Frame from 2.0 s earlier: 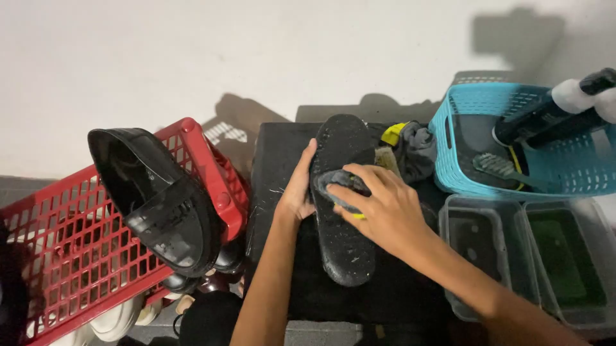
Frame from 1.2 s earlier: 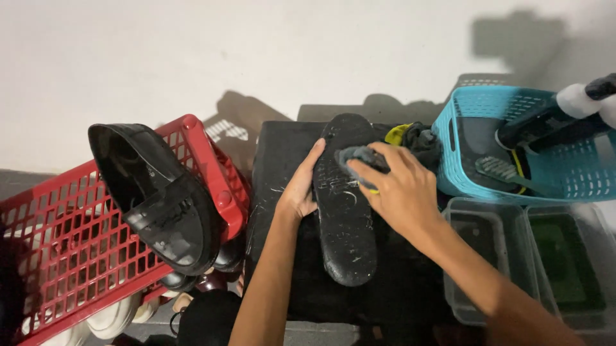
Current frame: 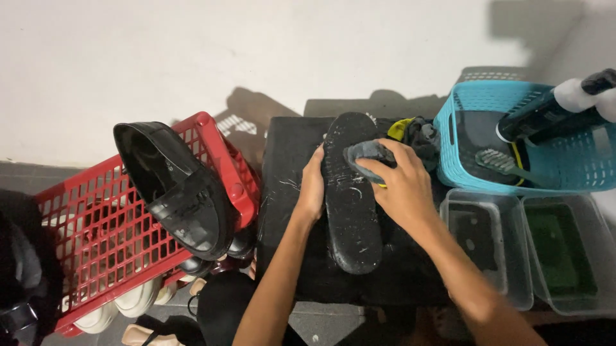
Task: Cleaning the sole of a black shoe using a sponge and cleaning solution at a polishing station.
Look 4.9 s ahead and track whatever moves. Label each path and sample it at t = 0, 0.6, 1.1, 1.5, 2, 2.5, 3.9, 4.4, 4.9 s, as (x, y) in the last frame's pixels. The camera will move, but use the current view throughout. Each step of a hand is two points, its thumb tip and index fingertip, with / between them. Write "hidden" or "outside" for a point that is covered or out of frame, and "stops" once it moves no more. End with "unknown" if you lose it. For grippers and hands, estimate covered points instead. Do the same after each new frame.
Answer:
grey and yellow cleaning cloth: (369, 161) (373, 181) (370, 195) (389, 217) (364, 182) (350, 197) (334, 204) (333, 203) (338, 206)
right hand: (374, 175)/(360, 163) (381, 201)/(363, 188) (381, 214)/(360, 205) (378, 230)/(367, 209) (352, 217)/(358, 178) (356, 225)/(347, 198) (303, 257)/(332, 201) (304, 241)/(328, 196) (333, 229)/(337, 204)

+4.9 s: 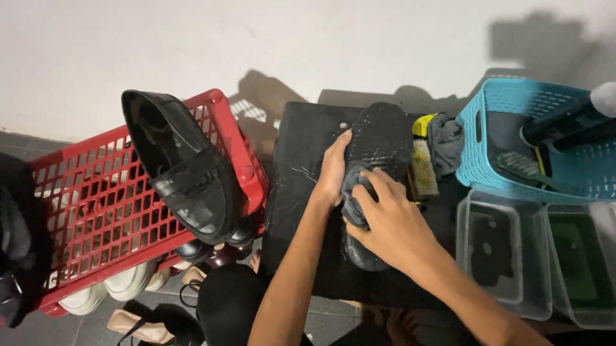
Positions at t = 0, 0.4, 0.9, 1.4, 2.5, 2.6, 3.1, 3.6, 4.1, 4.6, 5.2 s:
grey and yellow cleaning cloth: (357, 195) (401, 144) (366, 187) (393, 149) (399, 142) (405, 143) (371, 150) (357, 175) (383, 163) (393, 166) (387, 169)
left hand: (357, 126)/(361, 123) (348, 125)/(360, 127) (350, 128)/(360, 130) (352, 128)/(358, 128) (320, 129)/(364, 126) (320, 128)/(363, 126) (325, 129)/(362, 125) (316, 130)/(357, 126) (331, 126)/(358, 126) (336, 125)/(358, 126) (337, 126)/(359, 126)
right hand: (350, 219)/(356, 193) (390, 135)/(398, 109) (361, 208)/(352, 186) (384, 146)/(381, 128) (418, 112)/(413, 95) (417, 116)/(408, 104) (375, 174)/(381, 128) (353, 203)/(354, 168) (362, 173)/(394, 151) (377, 179)/(413, 149) (368, 183)/(402, 156)

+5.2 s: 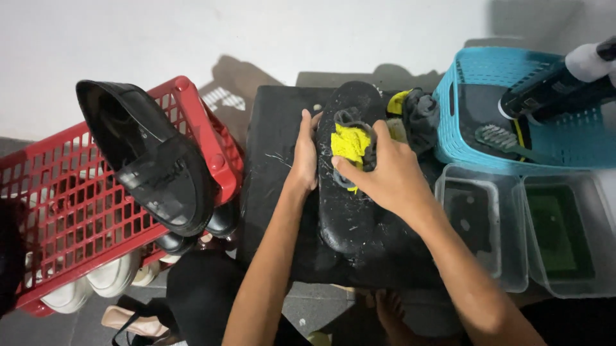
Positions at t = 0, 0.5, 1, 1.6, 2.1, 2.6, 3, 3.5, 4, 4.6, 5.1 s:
grey and yellow cleaning cloth: (353, 149) (351, 149) (338, 158) (343, 154) (349, 144) (350, 131) (350, 144) (347, 118) stops
right hand: (332, 164)/(369, 135) (333, 165)/(369, 139) (336, 159)/(354, 115) (332, 187)/(335, 136) (340, 160)/(335, 127) (346, 145)/(338, 116) (345, 156)/(343, 120) (333, 131)/(333, 108) (335, 143)/(334, 111) (329, 139)/(333, 111) (332, 153)/(331, 111)

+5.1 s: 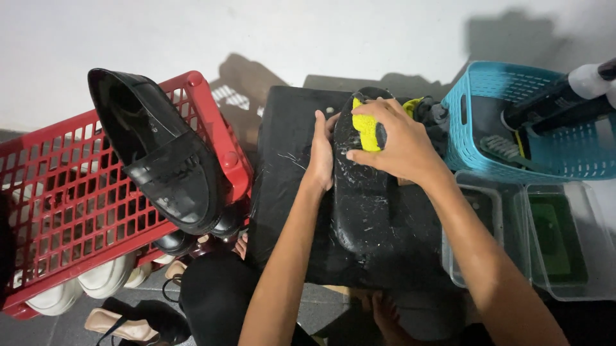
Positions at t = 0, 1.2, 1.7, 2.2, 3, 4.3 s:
grey and yellow cleaning cloth: (369, 125) (361, 181) (380, 125) (382, 128) (400, 116) (361, 119)
right hand: (353, 155)/(354, 113) (360, 201)/(343, 175) (373, 114)/(377, 86) (367, 166)/(378, 107) (382, 124)/(402, 103) (336, 142)/(365, 103)

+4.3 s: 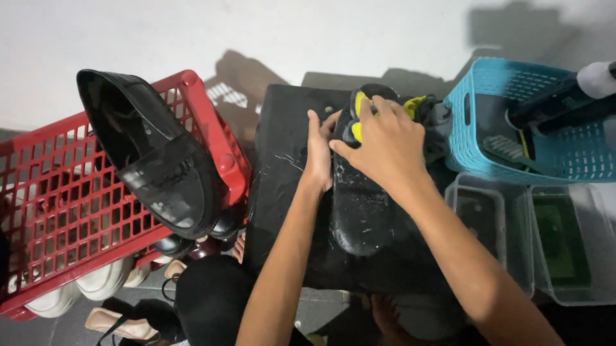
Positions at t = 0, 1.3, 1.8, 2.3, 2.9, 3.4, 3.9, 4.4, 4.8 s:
grey and yellow cleaning cloth: (360, 120) (379, 113) (373, 117) (369, 117) (370, 116) (362, 151) (367, 126) stops
left hand: (310, 105)/(351, 103) (313, 113)/(351, 111) (310, 111)/(354, 107) (310, 110)/(354, 108) (309, 112)/(350, 109) (328, 107)/(349, 112) (332, 105)/(348, 114) stops
right hand: (334, 144)/(363, 103) (385, 98)/(375, 65) (360, 146)/(362, 109) (364, 124)/(348, 105) (345, 139)/(354, 111) (350, 192)/(350, 147) (345, 155)/(355, 119) stops

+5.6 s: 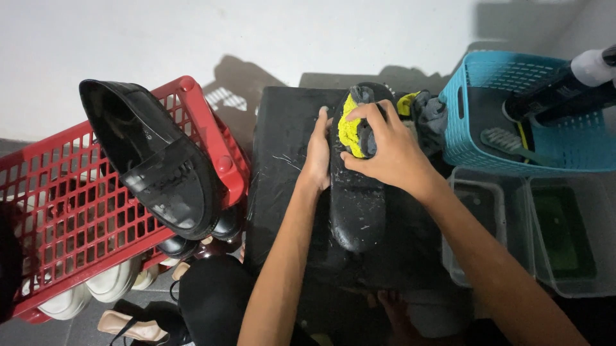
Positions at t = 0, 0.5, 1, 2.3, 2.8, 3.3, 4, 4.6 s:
grey and yellow cleaning cloth: (358, 124) (372, 133) (376, 133) (379, 131) (377, 129) (393, 111) (377, 115) (376, 116)
left hand: (323, 107)/(344, 114) (324, 105)/(350, 111) (322, 107)/(346, 113) (326, 104)/(339, 116) (325, 107)/(338, 117) (326, 108)/(347, 115) (334, 101)/(335, 113) (335, 105)/(338, 114)
right hand: (338, 156)/(349, 116) (356, 162)/(361, 127) (359, 164)/(366, 127) (364, 159)/(370, 125) (362, 160)/(366, 104) (386, 136)/(385, 89) (364, 141)/(366, 97) (369, 146)/(368, 99)

